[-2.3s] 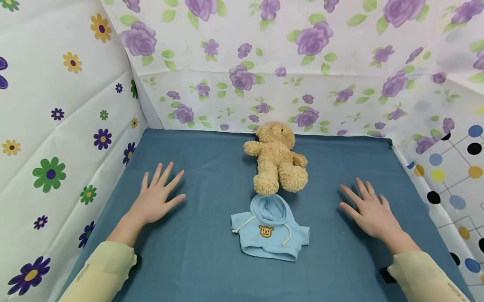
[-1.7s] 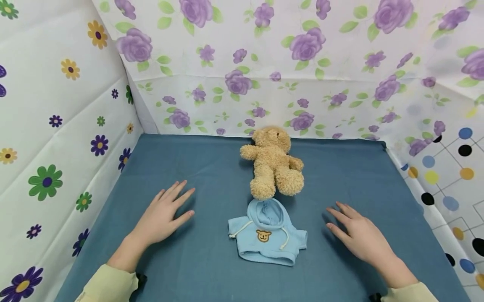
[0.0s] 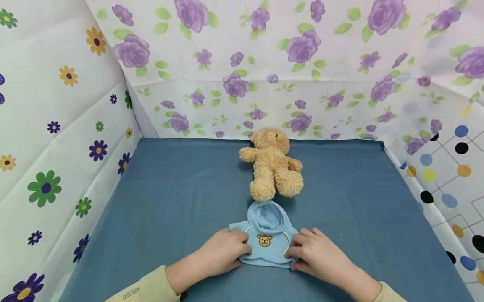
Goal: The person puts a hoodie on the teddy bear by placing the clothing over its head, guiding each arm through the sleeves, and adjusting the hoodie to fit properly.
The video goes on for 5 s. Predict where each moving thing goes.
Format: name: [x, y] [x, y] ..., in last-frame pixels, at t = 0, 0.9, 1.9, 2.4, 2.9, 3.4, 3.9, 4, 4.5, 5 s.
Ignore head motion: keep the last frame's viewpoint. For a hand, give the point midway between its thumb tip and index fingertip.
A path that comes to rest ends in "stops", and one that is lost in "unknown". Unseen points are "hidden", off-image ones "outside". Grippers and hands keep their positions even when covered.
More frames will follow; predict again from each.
light blue hoodie: [266, 238] [271, 221] [269, 188] [267, 171] [269, 148] [273, 129] [272, 133] [272, 137] [271, 141] [266, 154]
tan teddy bear: [271, 163] [271, 163] [271, 163] [271, 163] [271, 163] [271, 163] [271, 163] [271, 163] [271, 163] [269, 183]
left hand: [242, 257] [245, 226] [234, 173] [234, 153] [240, 132] [251, 119] [254, 133] [252, 140] [249, 146] [245, 164]
right hand: [285, 262] [290, 219] [295, 174] [291, 153] [293, 131] [294, 113] [287, 134] [286, 142] [287, 152] [281, 168]

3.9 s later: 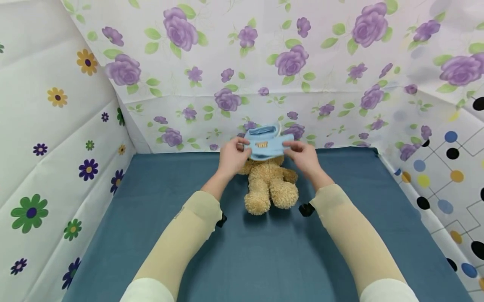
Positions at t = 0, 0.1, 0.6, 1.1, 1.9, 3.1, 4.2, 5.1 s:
light blue hoodie: [265, 143] [266, 147] [266, 151] [261, 165] [257, 176] [255, 176] [257, 157] [252, 158]
tan teddy bear: [266, 175] [266, 175] [266, 175] [264, 195] [257, 208] stops
left hand: [247, 145] [245, 151] [243, 157] [240, 176] [233, 185] [233, 186] [236, 163] [230, 170]
right hand: [280, 144] [280, 152] [282, 162] [276, 178] [276, 182] [268, 185] [269, 160] [271, 169]

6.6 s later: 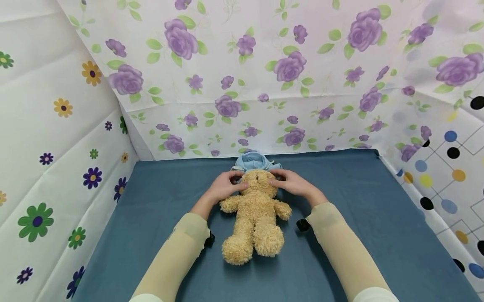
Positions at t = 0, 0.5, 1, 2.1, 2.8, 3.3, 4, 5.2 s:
light blue hoodie: [253, 163] [254, 165] [256, 166] [259, 173] stops
left hand: [244, 178] [245, 180] [243, 186] [241, 187] [241, 183] [240, 184] [238, 187] [240, 182]
right hand: [266, 175] [265, 178] [267, 181] [272, 188] [270, 184] [273, 184] [272, 185] [266, 183]

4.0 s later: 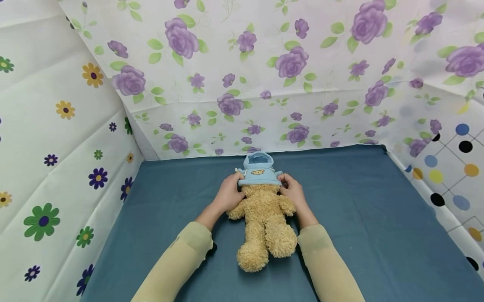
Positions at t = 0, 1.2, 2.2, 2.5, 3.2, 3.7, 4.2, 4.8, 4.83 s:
light blue hoodie: [259, 172] [259, 170] [258, 175] [258, 176] [260, 185] [257, 186] stops
left hand: [242, 186] [244, 180] [248, 189] [249, 191] [247, 199] [241, 199] [242, 205] stops
right hand: [276, 183] [269, 181] [268, 183] [267, 187] [270, 191] [270, 195] [267, 201] [275, 195] [274, 196]

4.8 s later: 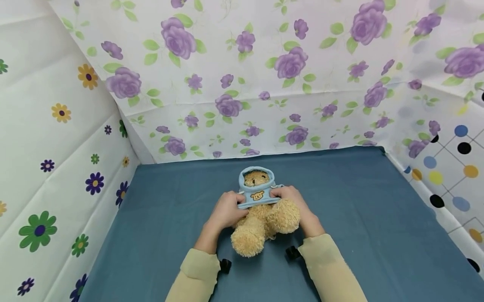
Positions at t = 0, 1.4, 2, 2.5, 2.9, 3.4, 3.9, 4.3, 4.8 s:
tan teddy bear: [261, 216] [256, 206] [257, 209] stops
left hand: [239, 208] [232, 199] [240, 200] [235, 203] [238, 194] [226, 191] [227, 194] [228, 197] [229, 192]
right hand: [274, 199] [271, 196] [272, 202] [272, 200] [268, 199] [277, 182] [278, 181] [284, 181] [288, 185]

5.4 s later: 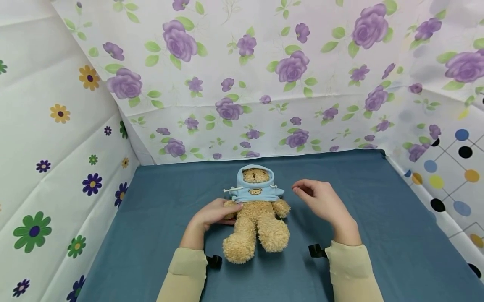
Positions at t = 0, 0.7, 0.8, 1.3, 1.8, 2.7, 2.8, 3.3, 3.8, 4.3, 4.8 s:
light blue hoodie: [256, 190] [256, 189] [256, 189] [256, 189] [249, 188] [217, 191] [215, 191] [233, 173] [241, 168] [248, 171] [254, 174]
tan teddy bear: [256, 212] [257, 212] [257, 212] [258, 212] [250, 214] [221, 219] [219, 218] [241, 211] [254, 204] [261, 207] [261, 210]
left hand: [233, 207] [233, 206] [233, 206] [234, 205] [228, 202] [203, 197] [203, 197] [222, 193] [235, 184] [238, 184] [240, 194]

